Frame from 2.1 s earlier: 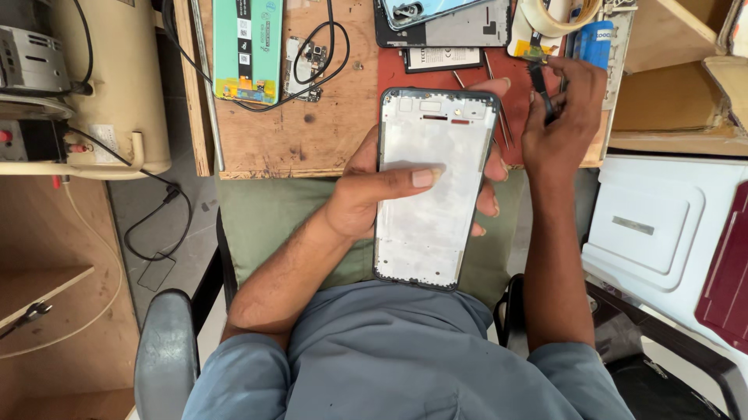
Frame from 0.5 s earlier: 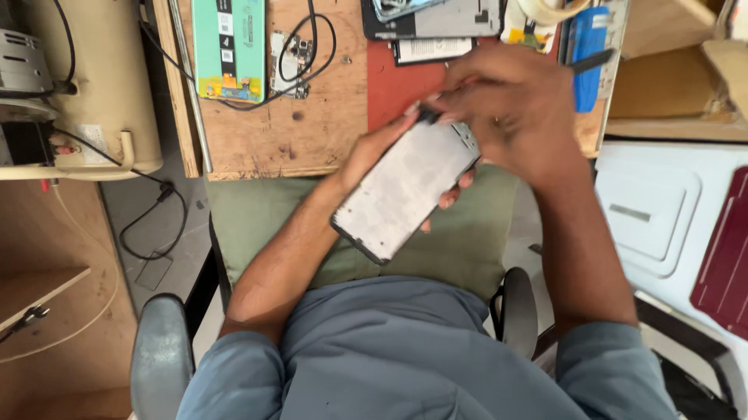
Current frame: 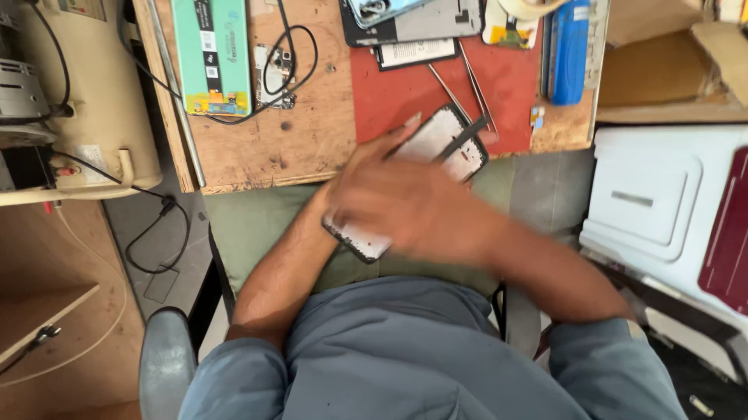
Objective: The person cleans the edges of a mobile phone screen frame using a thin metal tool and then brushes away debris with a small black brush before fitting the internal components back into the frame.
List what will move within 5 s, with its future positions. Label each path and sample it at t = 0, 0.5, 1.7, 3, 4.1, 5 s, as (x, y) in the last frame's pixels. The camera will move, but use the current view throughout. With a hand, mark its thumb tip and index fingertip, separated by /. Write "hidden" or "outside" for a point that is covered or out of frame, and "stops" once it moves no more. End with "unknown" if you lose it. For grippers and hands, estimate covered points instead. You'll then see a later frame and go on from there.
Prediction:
silver phone screen frame with black edges: (406, 182) (397, 189) (408, 168) (400, 204) (336, 190) (413, 146)
small black brush: (415, 173) (489, 120) (424, 182) (560, 139) (420, 205) (480, 136)
left hand: (389, 120)/(444, 145) (396, 120)/(444, 127) (398, 112)/(444, 123) (398, 124)/(473, 168) (338, 138)/(363, 141) (395, 112)/(436, 88)
right hand: (390, 199)/(372, 181) (402, 212)/(373, 185) (398, 204)/(376, 189) (485, 137)/(479, 124) (391, 221)/(392, 185) (405, 164)/(402, 147)

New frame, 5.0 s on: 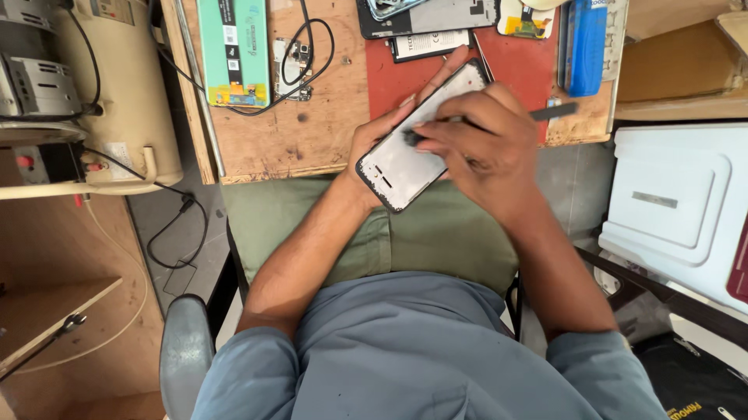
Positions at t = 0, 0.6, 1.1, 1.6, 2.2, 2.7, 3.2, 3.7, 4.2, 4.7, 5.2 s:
silver phone screen frame with black edges: (425, 136) (409, 140) (434, 139) (441, 164) (446, 171) (442, 156) (419, 146) (422, 171) (416, 166) (409, 165) (415, 190)
small black brush: (491, 123) (507, 72) (470, 126) (473, 129) (577, 82) (628, 45) (529, 93) (476, 123) (521, 99) (574, 81) (508, 175)
left hand: (406, 102)/(448, 78) (394, 104)/(441, 67) (397, 115)/(445, 62) (369, 91)/(461, 103) (395, 118)/(471, 93) (428, 193)/(457, 105) (431, 141)/(422, 72) (423, 150)/(435, 119) (420, 150)/(427, 115) (419, 162)/(430, 107) (427, 182)/(458, 109)
right hand: (416, 152)/(412, 135) (422, 135)/(407, 122) (418, 154)/(404, 143) (412, 176)/(402, 172) (479, 114)/(464, 109) (527, 67)/(520, 49) (466, 90)/(472, 73) (428, 118)/(418, 112) (440, 101)/(424, 87) (479, 93)/(480, 68) (495, 178)/(504, 174)

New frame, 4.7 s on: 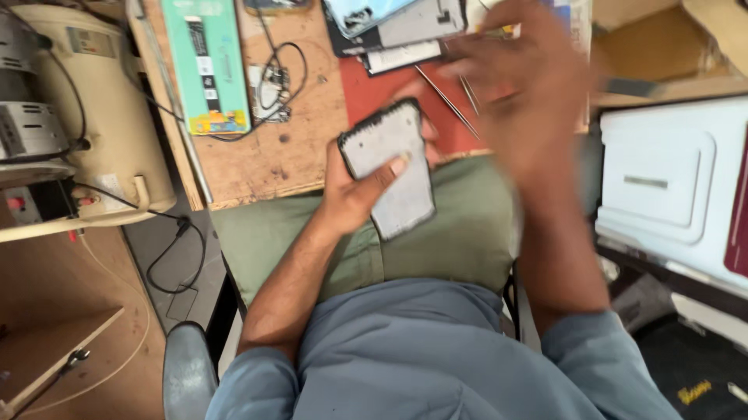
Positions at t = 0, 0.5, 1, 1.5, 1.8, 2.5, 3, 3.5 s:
silver phone screen frame with black edges: (390, 169) (393, 198) (386, 177) (383, 178) stops
small black brush: (549, 72) (497, 167) (571, 156) (411, 164) (463, 152) (408, 158) (398, 170) (399, 152)
left hand: (400, 165)/(407, 108) (403, 190)/(431, 111) (401, 170)/(397, 94) (397, 167)/(395, 98) (395, 166)/(392, 92) (391, 170)/(386, 89) (393, 166)/(389, 85) (388, 159)/(377, 75)
right hand: (454, 91)/(452, 66) (485, 171)/(493, 167) (541, 178)/(572, 140) (454, 199)/(437, 183) (479, 195)/(475, 169) (450, 195)/(433, 172) (433, 212)/(418, 183) (430, 194)/(417, 163)

